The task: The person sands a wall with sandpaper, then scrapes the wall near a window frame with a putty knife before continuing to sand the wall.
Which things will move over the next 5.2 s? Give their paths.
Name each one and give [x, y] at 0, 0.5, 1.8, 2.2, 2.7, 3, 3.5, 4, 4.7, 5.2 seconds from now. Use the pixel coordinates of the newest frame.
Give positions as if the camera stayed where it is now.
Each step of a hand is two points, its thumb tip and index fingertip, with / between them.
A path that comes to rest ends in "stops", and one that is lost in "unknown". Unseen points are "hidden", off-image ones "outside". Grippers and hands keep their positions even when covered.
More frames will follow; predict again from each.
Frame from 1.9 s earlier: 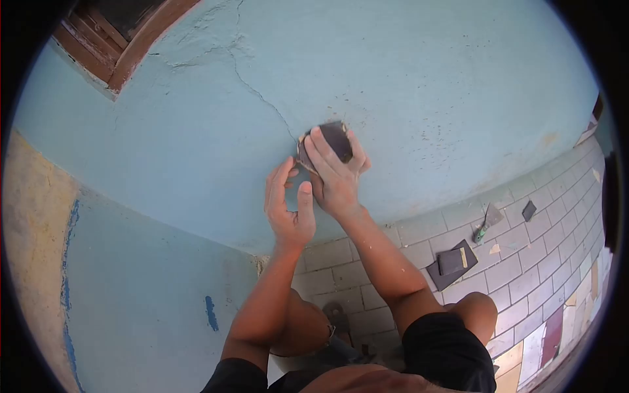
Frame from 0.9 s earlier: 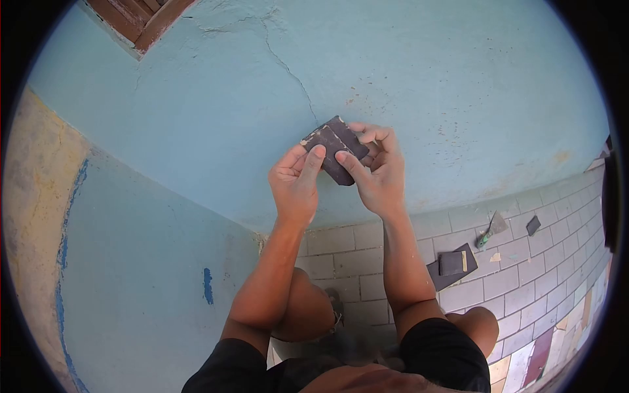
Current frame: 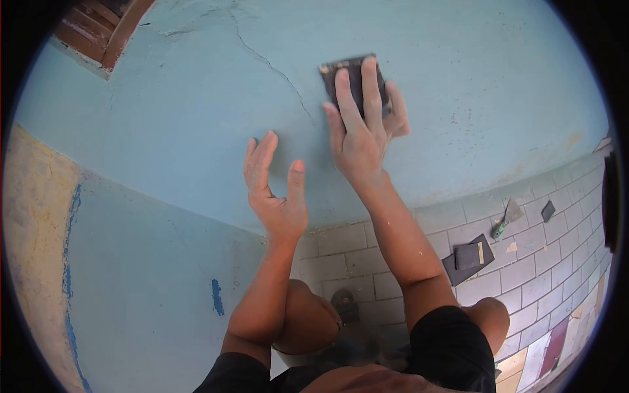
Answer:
folded dark sandpaper: [354, 86] [352, 69] [382, 84] [369, 134] [396, 122] [394, 135] [380, 140] [380, 143] [393, 115] [402, 119]
left hand: [301, 161]/[276, 137] [297, 159]/[281, 136] [321, 163]/[277, 128] [305, 151]/[264, 127] [315, 152]/[269, 131] [316, 153]/[271, 131] [318, 155]/[274, 133] [309, 157]/[276, 133] [303, 165]/[275, 133] unknown
right hand: [329, 106]/[344, 79] [326, 103]/[345, 68] [321, 112]/[366, 68] [324, 156]/[358, 123] [341, 142]/[387, 113] [343, 151]/[387, 126] [331, 158]/[376, 130] [325, 156]/[380, 132] [338, 137]/[388, 99] [350, 131]/[404, 103]

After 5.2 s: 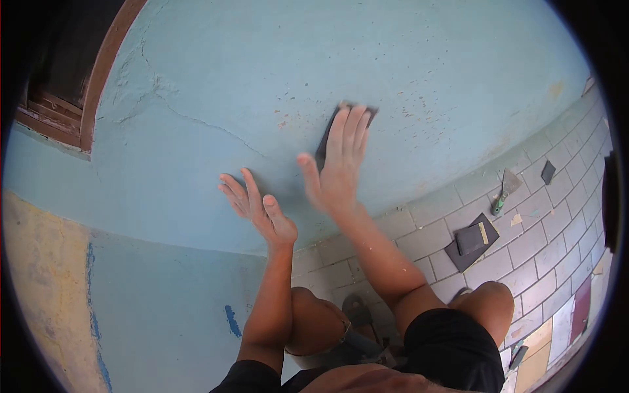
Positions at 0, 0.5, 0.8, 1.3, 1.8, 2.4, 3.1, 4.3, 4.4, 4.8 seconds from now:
folded dark sandpaper: [346, 130] [382, 130] [350, 165] [337, 165] [302, 135] [304, 135] [299, 120] [276, 100] [326, 145] [328, 135]
right hand: [298, 156]/[346, 112] [338, 148]/[385, 115] [309, 186]/[346, 152] [304, 186]/[330, 151] [334, 190]/[325, 117] [476, 130]/[469, 93] [439, 127]/[438, 100] [435, 119]/[428, 102] [430, 118]/[421, 100] [433, 119]/[422, 101]

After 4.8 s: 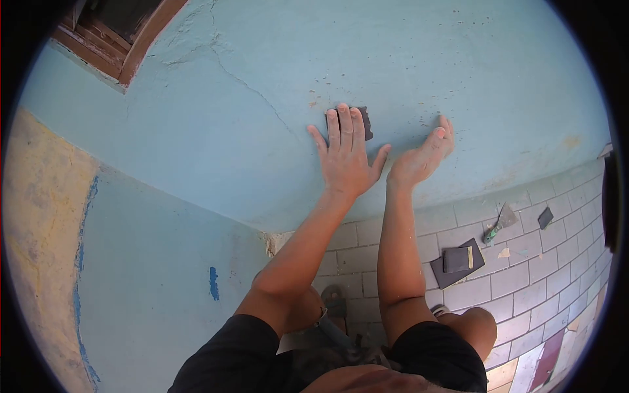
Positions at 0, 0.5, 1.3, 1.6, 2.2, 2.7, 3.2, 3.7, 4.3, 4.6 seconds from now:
folded dark sandpaper: [350, 125] [318, 81] [354, 123] [351, 119] [347, 74] [381, 69] [325, 174] [326, 146] [342, 56] [328, 166]
left hand: [386, 147]/[350, 108] [371, 111]/[321, 66] [352, 138]/[359, 108] [308, 131]/[266, 108] [279, 155]/[259, 135] unknown
right hand: [445, 133]/[440, 117] [444, 128]/[445, 117] [374, 166]/[393, 127] [306, 164]/[343, 118] [301, 125]/[330, 85] [325, 98]/[379, 59] [290, 204]/[315, 175] [295, 175]/[314, 145] [288, 111]/[323, 70] [301, 191]/[321, 166]

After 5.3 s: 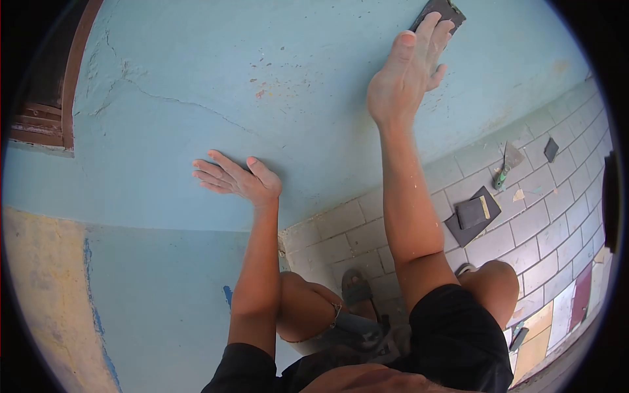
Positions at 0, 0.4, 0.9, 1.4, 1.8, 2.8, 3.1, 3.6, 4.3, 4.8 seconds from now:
folded dark sandpaper: [342, 94] [378, 39] [441, 45] [423, 124] [395, 156] [396, 161] [399, 162] [400, 166] [376, 165] [398, 162]
left hand: [252, 160]/[209, 154] [251, 158]/[211, 149] [252, 158]/[213, 149] [240, 155]/[199, 142] unknown

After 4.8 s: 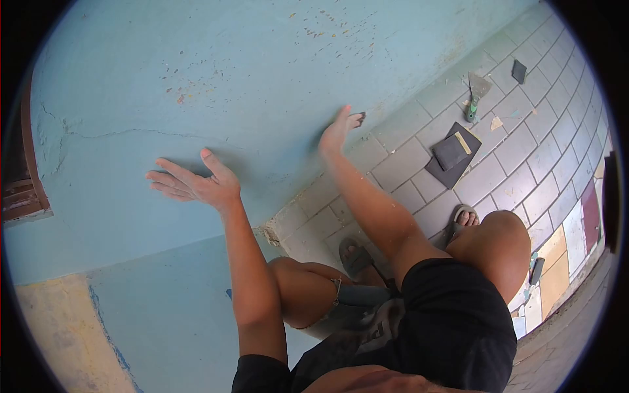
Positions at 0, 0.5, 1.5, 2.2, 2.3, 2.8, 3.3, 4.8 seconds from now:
folded dark sandpaper: [355, 120] [348, 123] [367, 118] [360, 125] [334, 129] [370, 122] [328, 119] [367, 122]
left hand: [206, 146]/[157, 159] [211, 142]/[159, 160] [225, 148]/[172, 165] [230, 142]/[176, 159] [230, 144]/[177, 162] unknown
right hand: [344, 103]/[356, 113] [349, 111]/[360, 125] [359, 105]/[368, 122] [355, 111]/[357, 126] [336, 111]/[344, 127] [369, 108]/[365, 126] [322, 110]/[333, 121] [360, 103]/[364, 124]

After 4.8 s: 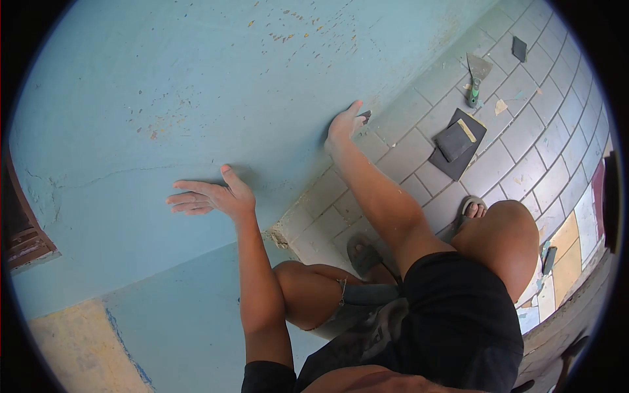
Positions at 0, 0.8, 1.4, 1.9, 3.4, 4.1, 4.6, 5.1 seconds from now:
folded dark sandpaper: [363, 118] [340, 129] [343, 136] [318, 147] [364, 120] [342, 134] [349, 102] [380, 45]
left hand: [224, 164]/[172, 186] [229, 153]/[171, 185] [240, 151]/[180, 175] [239, 160]/[179, 180] [254, 158]/[181, 178] [253, 157]/[181, 179] [252, 169]/[182, 184] [255, 164]/[188, 174]
right hand: [352, 100]/[360, 120] [333, 114]/[344, 129] [335, 121]/[327, 139] [318, 132]/[326, 142] [357, 112]/[365, 122] [333, 124]/[347, 134] [331, 98]/[356, 96] [310, 88]/[350, 70]

